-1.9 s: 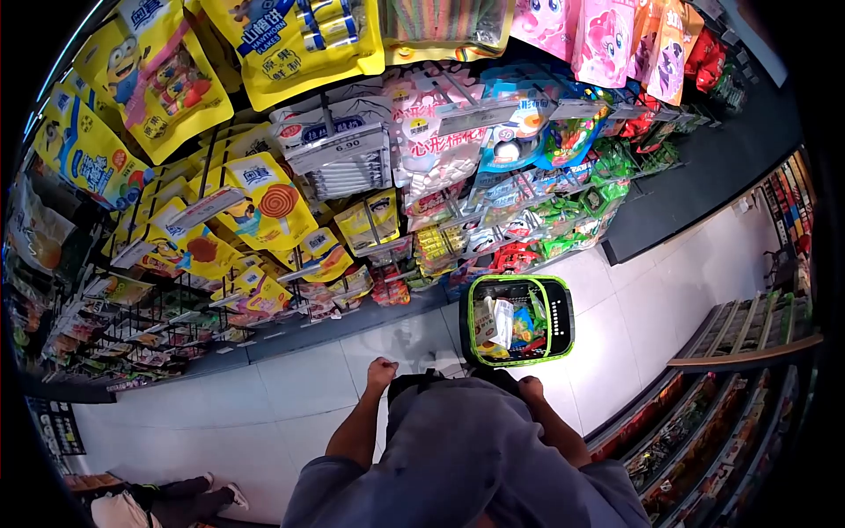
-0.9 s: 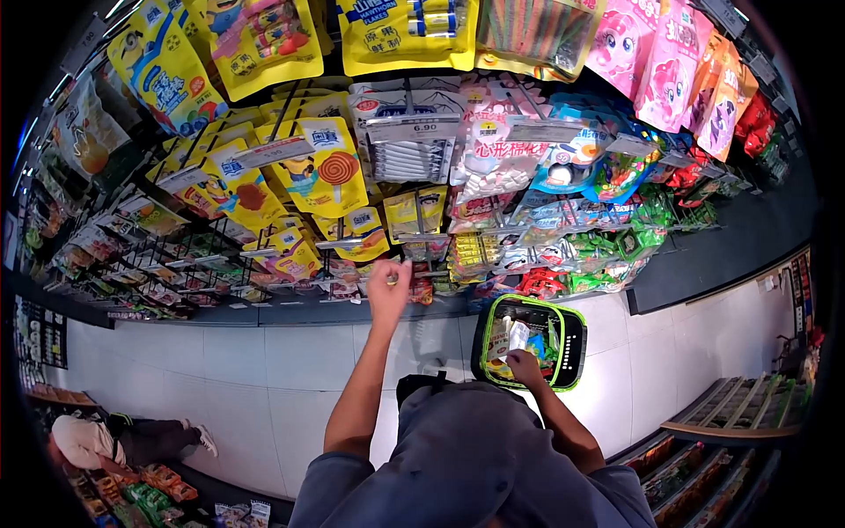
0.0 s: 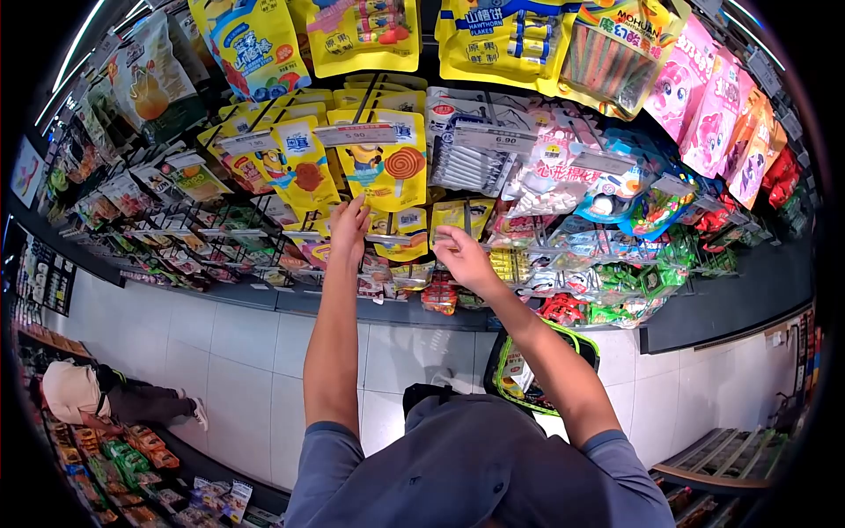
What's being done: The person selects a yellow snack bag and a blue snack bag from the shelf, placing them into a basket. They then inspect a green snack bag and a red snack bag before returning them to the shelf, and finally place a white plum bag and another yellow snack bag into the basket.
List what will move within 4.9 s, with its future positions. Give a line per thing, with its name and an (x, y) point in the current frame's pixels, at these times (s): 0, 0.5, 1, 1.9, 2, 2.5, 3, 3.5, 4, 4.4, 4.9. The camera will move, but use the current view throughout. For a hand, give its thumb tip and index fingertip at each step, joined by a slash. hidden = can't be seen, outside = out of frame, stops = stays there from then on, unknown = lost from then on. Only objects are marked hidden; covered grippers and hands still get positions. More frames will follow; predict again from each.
yellow Minion lollipop snack bag: (383, 160) (379, 165) (373, 180) (379, 283) (398, 308) (486, 382) (518, 383) (517, 375) (514, 356) stops
left hand: (359, 198)/(358, 201) (366, 211)/(370, 210) (354, 228)/(361, 226) (389, 282)/(387, 268) (416, 307)/(414, 293) (516, 377)/(517, 372) (509, 387)/(505, 384) (466, 428)/(462, 429) (482, 435)/(478, 435) (488, 429)/(484, 431) (510, 394)/(506, 395)
right hand: (437, 246)/(439, 225) (418, 211)/(435, 192) (413, 221)/(409, 209) (438, 341)/(438, 317) (453, 355)/(453, 330) (544, 390)/(541, 383) (560, 393)/(559, 397) (559, 372)/(557, 376) (561, 365)/(557, 359) (570, 417)/(568, 420) (573, 435)/(570, 437)

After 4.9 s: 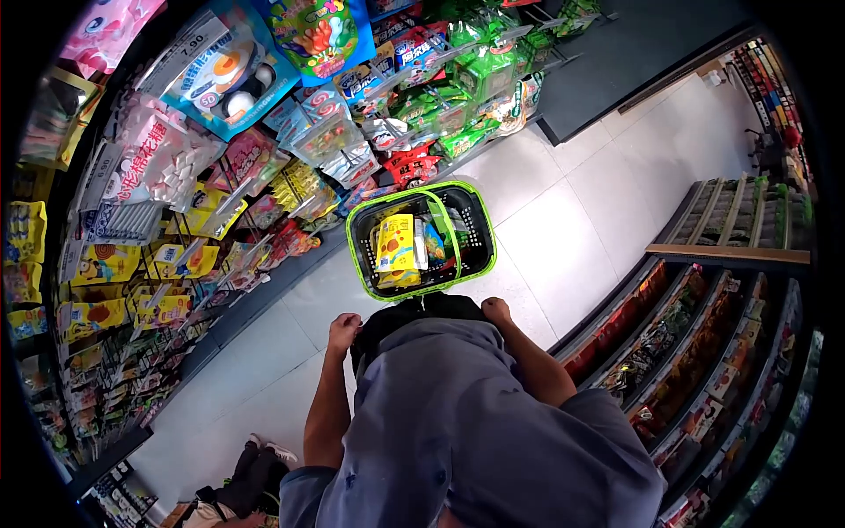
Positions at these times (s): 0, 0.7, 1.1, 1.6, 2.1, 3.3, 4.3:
left hand: (358, 317)/(359, 317) (339, 318)/(340, 319) (343, 306)/(344, 307) (358, 301)/(360, 302) (372, 286)/(373, 288) (455, 273)/(451, 276) (461, 230)/(458, 228)
right hand: (483, 303)/(483, 304) (490, 315)/(489, 316) (496, 305)/(495, 309) (509, 275)/(508, 278) (516, 268)/(515, 271) (521, 275)/(521, 275) (517, 307)/(518, 302)

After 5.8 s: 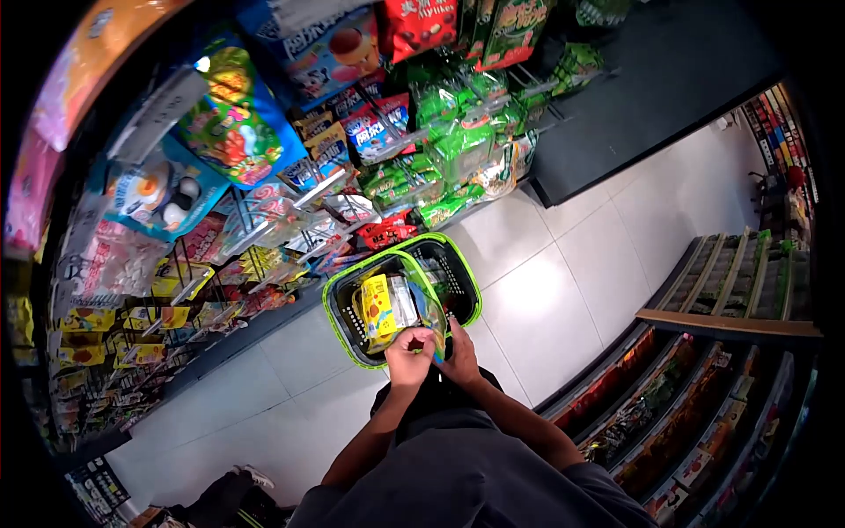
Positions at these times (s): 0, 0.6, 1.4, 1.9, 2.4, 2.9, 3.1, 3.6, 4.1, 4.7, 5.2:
blue Chupa Chups candy bag: (430, 321) (405, 332) (454, 267) (460, 256) (407, 273) (394, 259) (388, 255) (349, 242) (326, 284) stops
left hand: (430, 338)/(429, 333) (413, 356)/(409, 345) (441, 292)/(425, 280) (457, 277)/(437, 273) (393, 300)/(378, 290) (377, 290)/(364, 273) (374, 289)/(359, 271) (395, 303)/(333, 263) (327, 323)/(340, 290) (331, 338)/(339, 293) (349, 320)/(349, 289)
right hand: (433, 353)/(453, 319) (429, 359)/(426, 335) (481, 281)/(467, 269) (489, 275)/(471, 258) (434, 295)/(421, 279) (419, 285)/(411, 269) (414, 275)/(404, 260) (384, 294)/(381, 256) (398, 288)/(391, 245) (391, 302)/(380, 261) (384, 301)/(376, 253)

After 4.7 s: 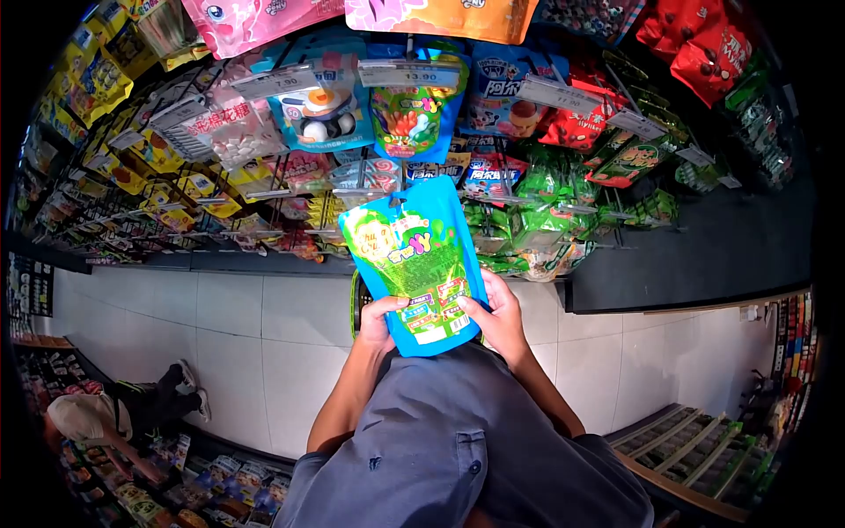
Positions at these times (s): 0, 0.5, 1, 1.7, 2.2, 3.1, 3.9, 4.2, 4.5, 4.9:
blue Chupa Chups candy bag: (416, 265) (419, 266) (445, 258) (431, 224) (415, 149) (414, 137) (409, 123) (396, 132) stops
left hand: (403, 301)/(421, 275) (422, 297)/(429, 277) (415, 272)/(428, 260) (421, 163)/(392, 152) (399, 88)/(365, 80) (393, 79)/(366, 58) (396, 68)/(347, 58) (396, 93)/(356, 86) (436, 275)/(434, 275) (451, 361)/(446, 362)
right hand: (461, 301)/(469, 270) (457, 298)/(474, 263) (452, 296)/(458, 264) (453, 241)/(443, 234) (442, 135)/(433, 140) (445, 119)/(434, 132) (443, 141)/(446, 138) (494, 191)/(495, 176) (505, 310)/(503, 309) (515, 363)/(513, 367)

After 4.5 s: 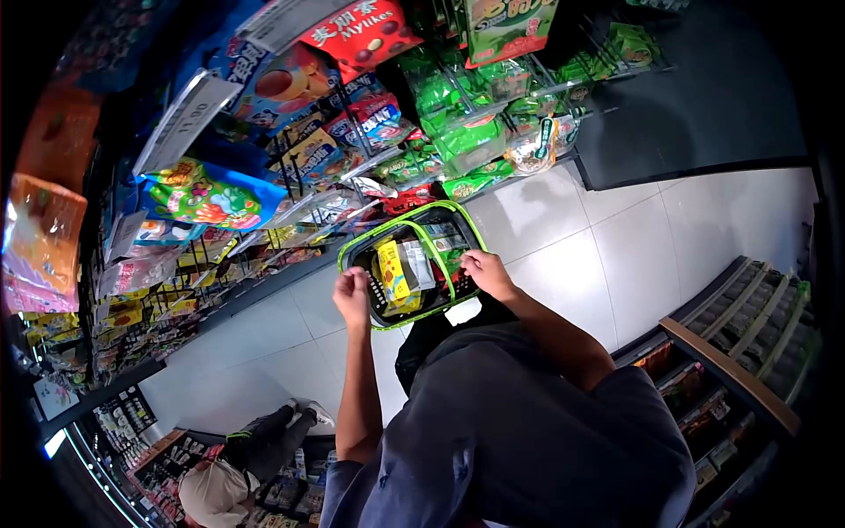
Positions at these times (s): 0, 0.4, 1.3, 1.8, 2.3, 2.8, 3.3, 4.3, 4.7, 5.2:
green seaweed snack bag: hidden hidden (433, 256) (415, 271) (488, 288) (627, 278) (644, 260) (629, 173) (648, 144) (643, 103)
left hand: (357, 271)/(357, 271) (440, 325)/(437, 326) (434, 257)/(433, 251) (422, 275)/(420, 272) (492, 310)/(494, 303) (646, 284)/(638, 256) (661, 239)/(654, 229) (648, 150)/(633, 139) (666, 116)/(649, 115) (664, 81)/(638, 72)
right hand: (464, 260)/(463, 259) (518, 297)/(519, 300) (516, 350)/(515, 349) (510, 348)/(510, 347) (499, 337)/(514, 296) (638, 287)/(638, 277) (666, 261)/(661, 250) (665, 164)/(660, 160) (679, 130)/(674, 132) (676, 92)/(669, 94)

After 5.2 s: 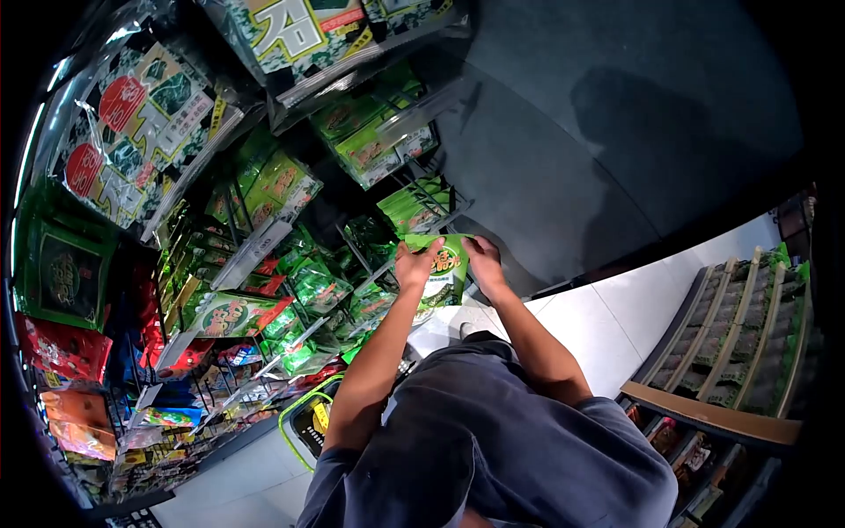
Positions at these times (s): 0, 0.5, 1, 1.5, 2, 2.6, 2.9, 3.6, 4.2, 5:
green seaweed snack bag: (437, 268) (437, 239) (436, 237) (436, 235) (434, 230) (431, 221) stops
left hand: (440, 241)/(415, 244) (438, 227)/(418, 223) (434, 220)/(419, 219) (432, 213)/(416, 220) (422, 215)/(413, 218) (430, 284)/(410, 283) (390, 379)/(385, 381) (378, 429)/(375, 429) (378, 480)/(371, 476) (346, 499)/(348, 496)
right hand: (464, 240)/(466, 240) (462, 218)/(462, 217) (461, 216)/(458, 215) (460, 223)/(461, 215) (455, 228)/(462, 213) (466, 283)/(465, 278) (514, 354)/(515, 355) (500, 415)/(502, 412) (466, 459)/(466, 456) (431, 487)/(434, 485)

